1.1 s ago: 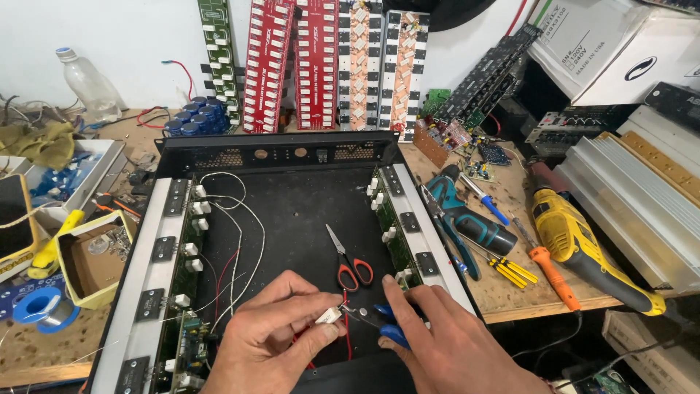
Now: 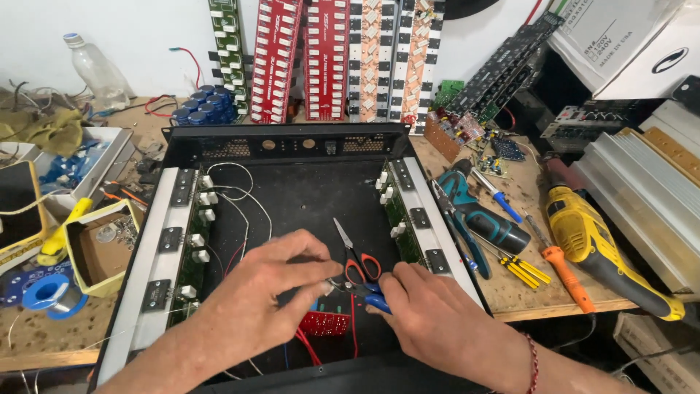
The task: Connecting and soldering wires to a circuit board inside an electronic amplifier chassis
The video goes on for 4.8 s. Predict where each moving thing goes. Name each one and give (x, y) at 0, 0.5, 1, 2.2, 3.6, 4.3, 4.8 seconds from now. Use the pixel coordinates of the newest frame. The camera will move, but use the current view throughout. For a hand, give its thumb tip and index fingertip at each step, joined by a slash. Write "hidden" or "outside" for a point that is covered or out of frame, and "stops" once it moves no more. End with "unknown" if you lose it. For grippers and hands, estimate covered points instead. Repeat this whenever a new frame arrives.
blue-handled wire cutters: (367, 293) (343, 266) (313, 244) (307, 240) stops
small white plastic connector: (327, 288) (299, 261) hidden hidden (290, 254) stops
left hand: (327, 282)/(348, 271) (290, 257)/(317, 246) (269, 233)/(289, 226) (264, 237)/(279, 231) (300, 218)/(299, 209) stops
right hand: (375, 310)/(383, 288) (356, 270)/(362, 269) (332, 249)/(339, 252) (324, 245)/(331, 241) (312, 223)/(307, 216) (312, 224)/(313, 223) (318, 220)/(312, 220)

